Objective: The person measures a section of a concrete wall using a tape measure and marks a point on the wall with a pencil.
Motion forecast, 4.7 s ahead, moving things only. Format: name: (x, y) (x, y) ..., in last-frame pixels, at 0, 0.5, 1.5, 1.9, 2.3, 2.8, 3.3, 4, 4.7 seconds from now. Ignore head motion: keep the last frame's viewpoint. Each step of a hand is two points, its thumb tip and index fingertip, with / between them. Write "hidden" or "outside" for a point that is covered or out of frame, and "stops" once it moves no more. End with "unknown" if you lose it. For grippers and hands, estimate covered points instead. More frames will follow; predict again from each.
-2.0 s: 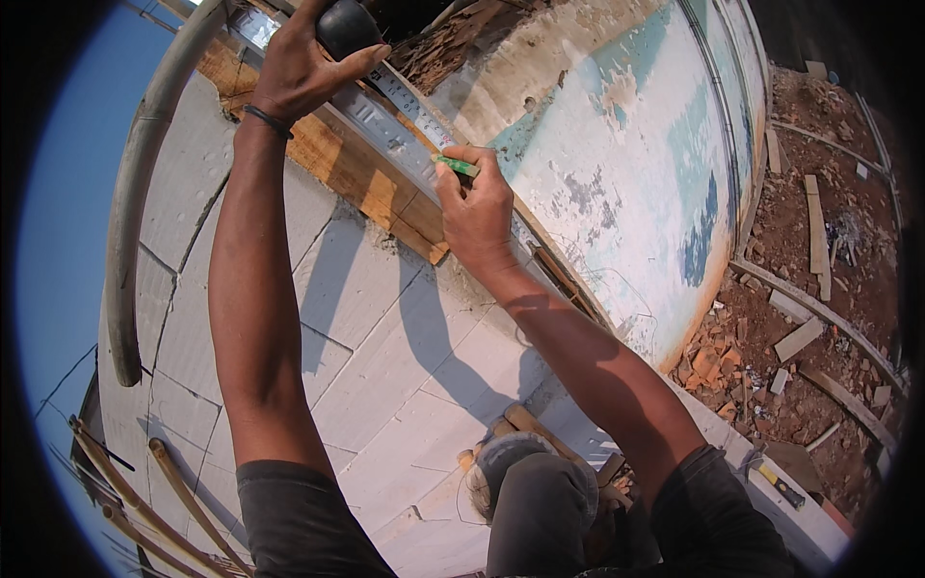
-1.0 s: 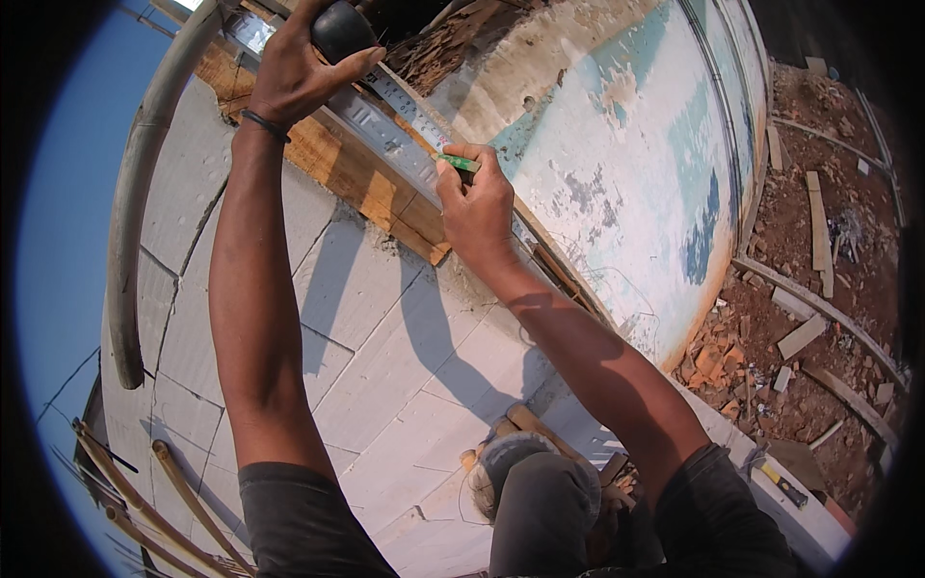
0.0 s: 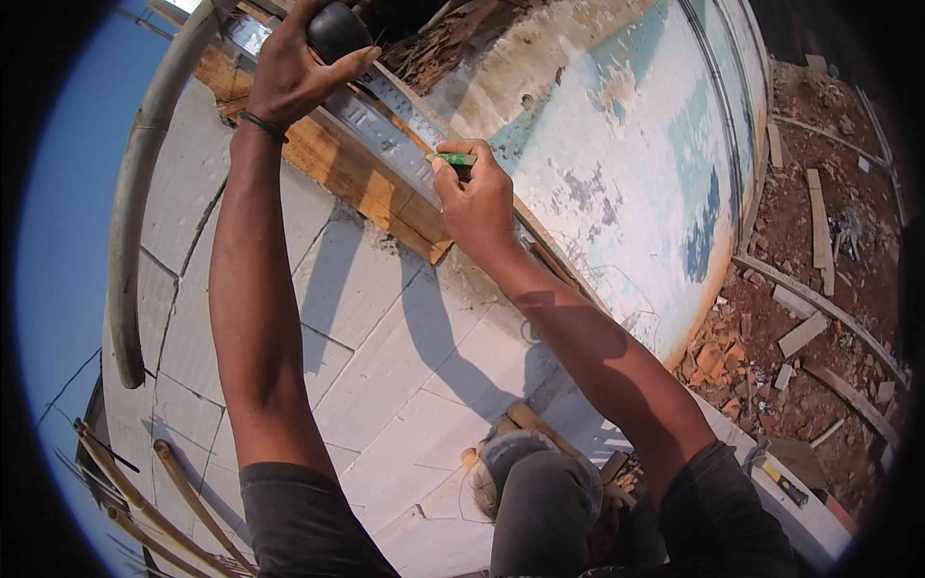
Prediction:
black tape measure: (337, 30) (337, 32) (336, 32) (338, 36) (305, 15) (313, 23) outside outside hidden
green pencil: (454, 159) (458, 161) (445, 163) (445, 165) (573, 192) (619, 254) (579, 262) (469, 137) (469, 135)
left hand: (379, 61)/(336, 1) (376, 63)/(335, 1) (373, 60)/outside (373, 62)/(336, 2) (346, 24)/outside (361, 38)/outside outside outside outside
right hand: (433, 166)/(440, 156) (439, 164)/(446, 156) (432, 165)/(439, 154) (432, 166)/(439, 156) (553, 188)/(556, 180) (605, 248)/(606, 243) (559, 260)/(559, 255) (453, 144)/(456, 143) (444, 138)/(450, 140)

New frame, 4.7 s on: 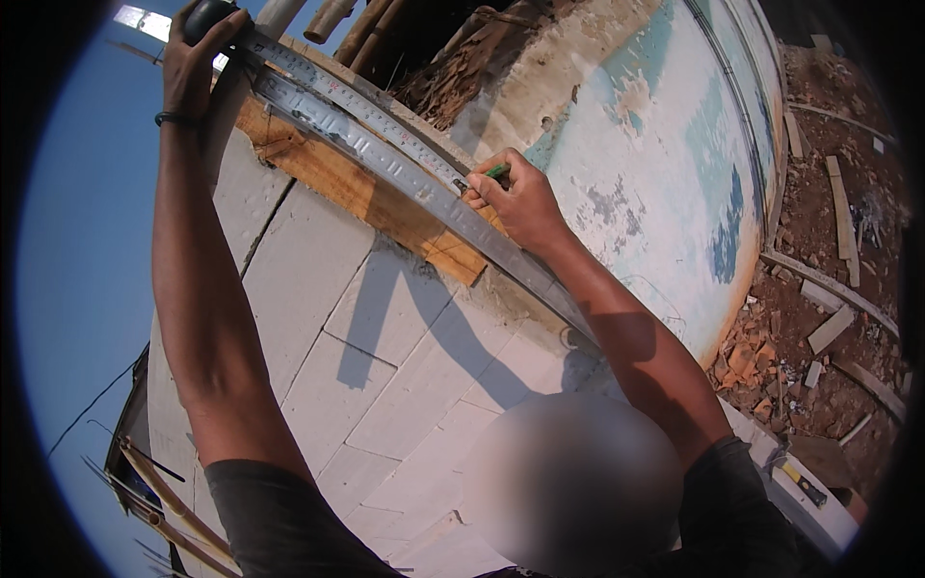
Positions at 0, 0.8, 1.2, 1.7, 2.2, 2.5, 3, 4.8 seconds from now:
black tape measure: (212, 20) (210, 25) (211, 29) (222, 23) (238, 19) (236, 19) (246, 16) (312, 417)
green pencil: (494, 172) (489, 151) (372, 122) (359, 119) (358, 116) (360, 113) (358, 113) (354, 163)
left hand: (253, 8)/(241, 16) (247, 9)/(244, 21) (242, 17)/(246, 18) (235, 27)/(247, 26) (209, 41)/(260, 26) (190, 56)/(252, 28) (218, 38)/(262, 20) (339, 451)/(319, 381)
right hand: (472, 177)/(478, 178) (462, 155)/(468, 149) (359, 130)/(368, 113) (346, 127)/(353, 111) (346, 122)/(355, 105) (345, 119)/(355, 104) (345, 118)/(353, 103) (342, 166)/(349, 142)

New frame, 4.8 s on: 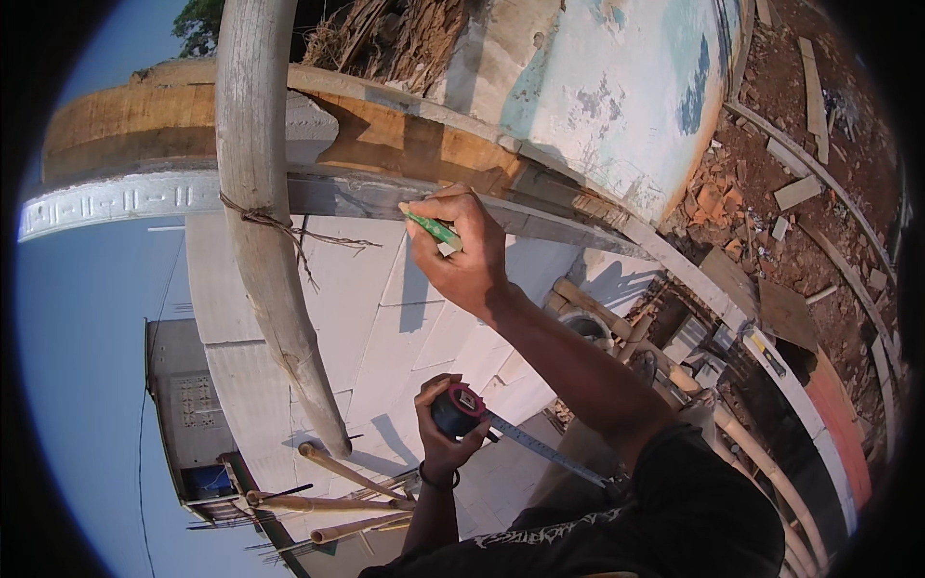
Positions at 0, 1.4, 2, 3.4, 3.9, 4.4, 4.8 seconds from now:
black tape measure: (458, 412) (478, 447) (480, 441) (485, 432) (488, 435) (516, 424) (525, 418)
green pencil: (434, 228) (437, 217) (435, 216) (433, 211) (603, 134) (764, 435) hidden
left hand: (489, 424)/(448, 384) (503, 465)/(479, 421) (503, 462)/(482, 416) (507, 453)/(488, 407) (511, 454)/(490, 409) (540, 439)/(516, 397) (551, 429)/(527, 379)
right hand: (412, 226)/(421, 210) (417, 217)/(419, 199) (416, 218)/(414, 199) (422, 214)/(413, 198) (571, 125)/(581, 112) (755, 425)/(751, 423) (748, 501)/(743, 503)

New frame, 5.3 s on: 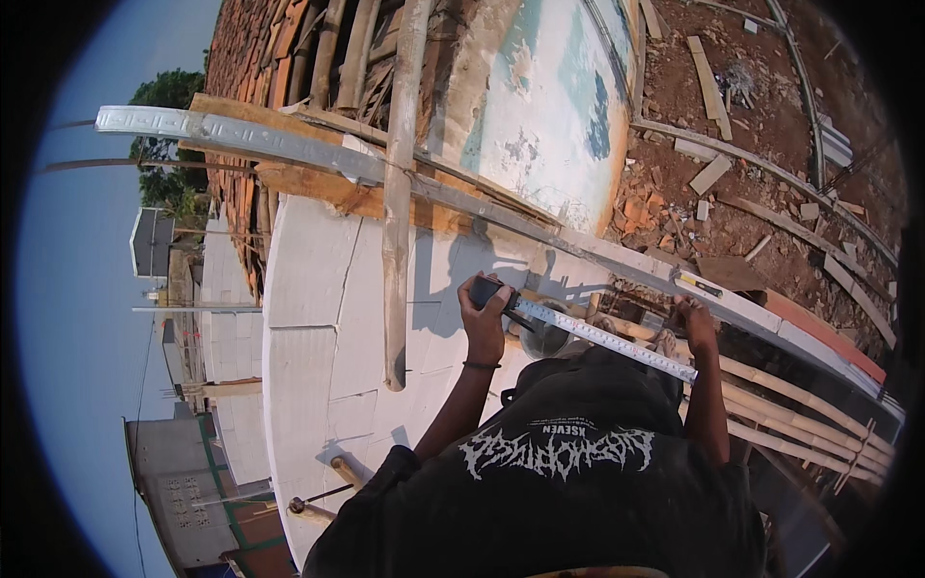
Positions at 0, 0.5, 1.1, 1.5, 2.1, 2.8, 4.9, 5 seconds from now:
black tape measure: (490, 295) (479, 295) (475, 279) (418, 263) (254, 112) (270, 115) hidden hidden
green pencil: hidden hidden hidden (664, 322) (466, 145) (447, 158) hidden hidden
left hand: (504, 292)/(481, 273) (483, 286)/(464, 274) (487, 273)/(462, 263) (443, 258)/(398, 242) (303, 99)/(234, 94) (323, 107)/(257, 84) unknown
right hand: (678, 299)/(675, 306) (642, 328)/(631, 326) (688, 324)/(670, 332) (639, 340)/(644, 337) (449, 161)/(458, 158) (436, 173)/(453, 167) (97, 153)/(106, 136) (127, 131)/(132, 121)

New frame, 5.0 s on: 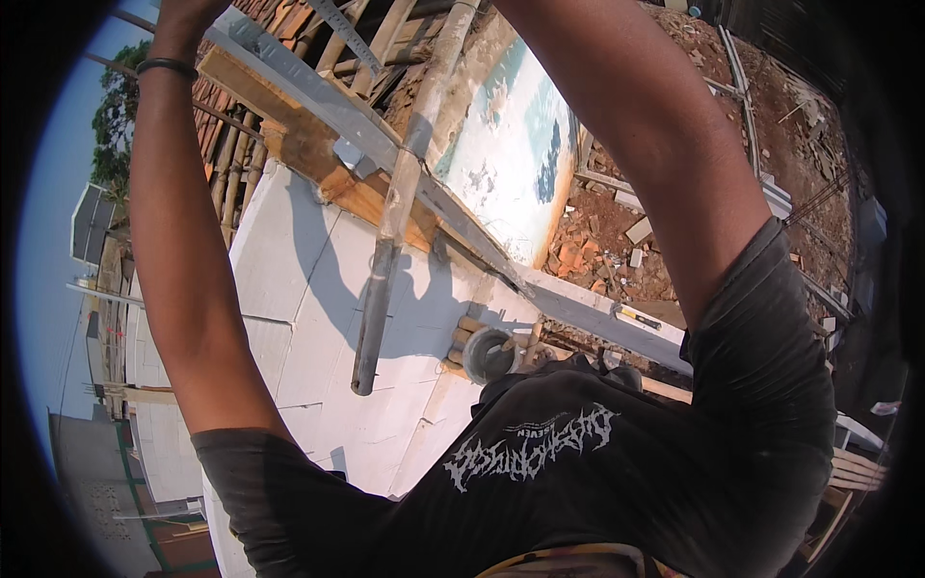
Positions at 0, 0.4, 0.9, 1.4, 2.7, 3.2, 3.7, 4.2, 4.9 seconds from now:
black tape measure: hidden (314, 7) (309, 40) (297, 59) (301, 69) (304, 70) (321, 66) (320, 69) (310, 71)
green pencil: hidden hidden (336, 24) (469, 66) (446, 174) (450, 174) (481, 162) (479, 144) (436, 143)
right hand: outside (299, 29)/(309, 19) (304, 58)/(316, 67) (441, 63)/(437, 65) (431, 183)/(427, 182) (435, 182)/(430, 180) (490, 142)/(471, 155) (467, 139)/(460, 137) (422, 143)/(421, 139)

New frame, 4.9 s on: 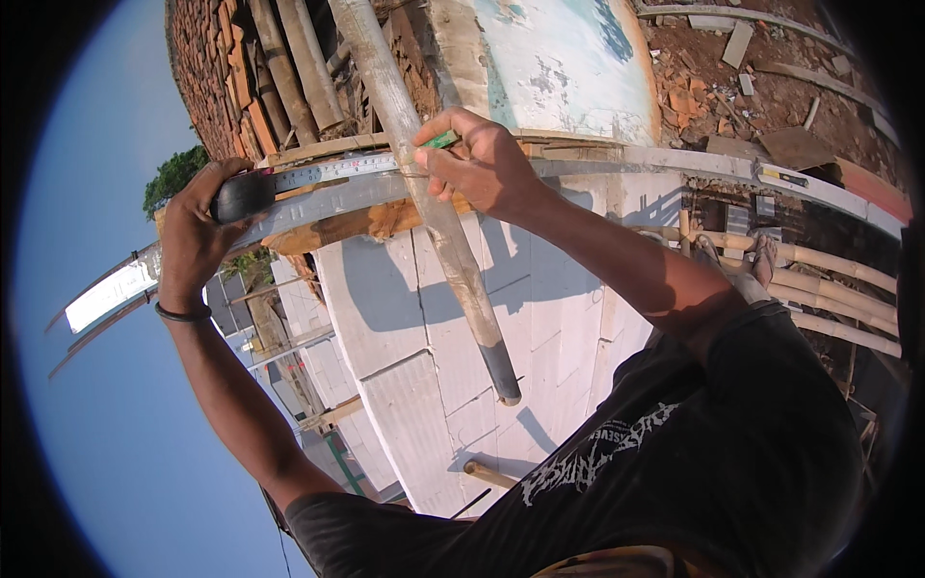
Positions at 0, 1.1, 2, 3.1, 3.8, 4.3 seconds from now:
green pencil: (438, 143) (389, 172) (389, 171) (378, 169) (379, 177) (379, 168)
right hand: (418, 160)/(418, 148) (380, 178)/(385, 167) (380, 179)/(387, 166) (375, 174)/(379, 162) (375, 183)/(377, 171) (375, 173)/(376, 161)

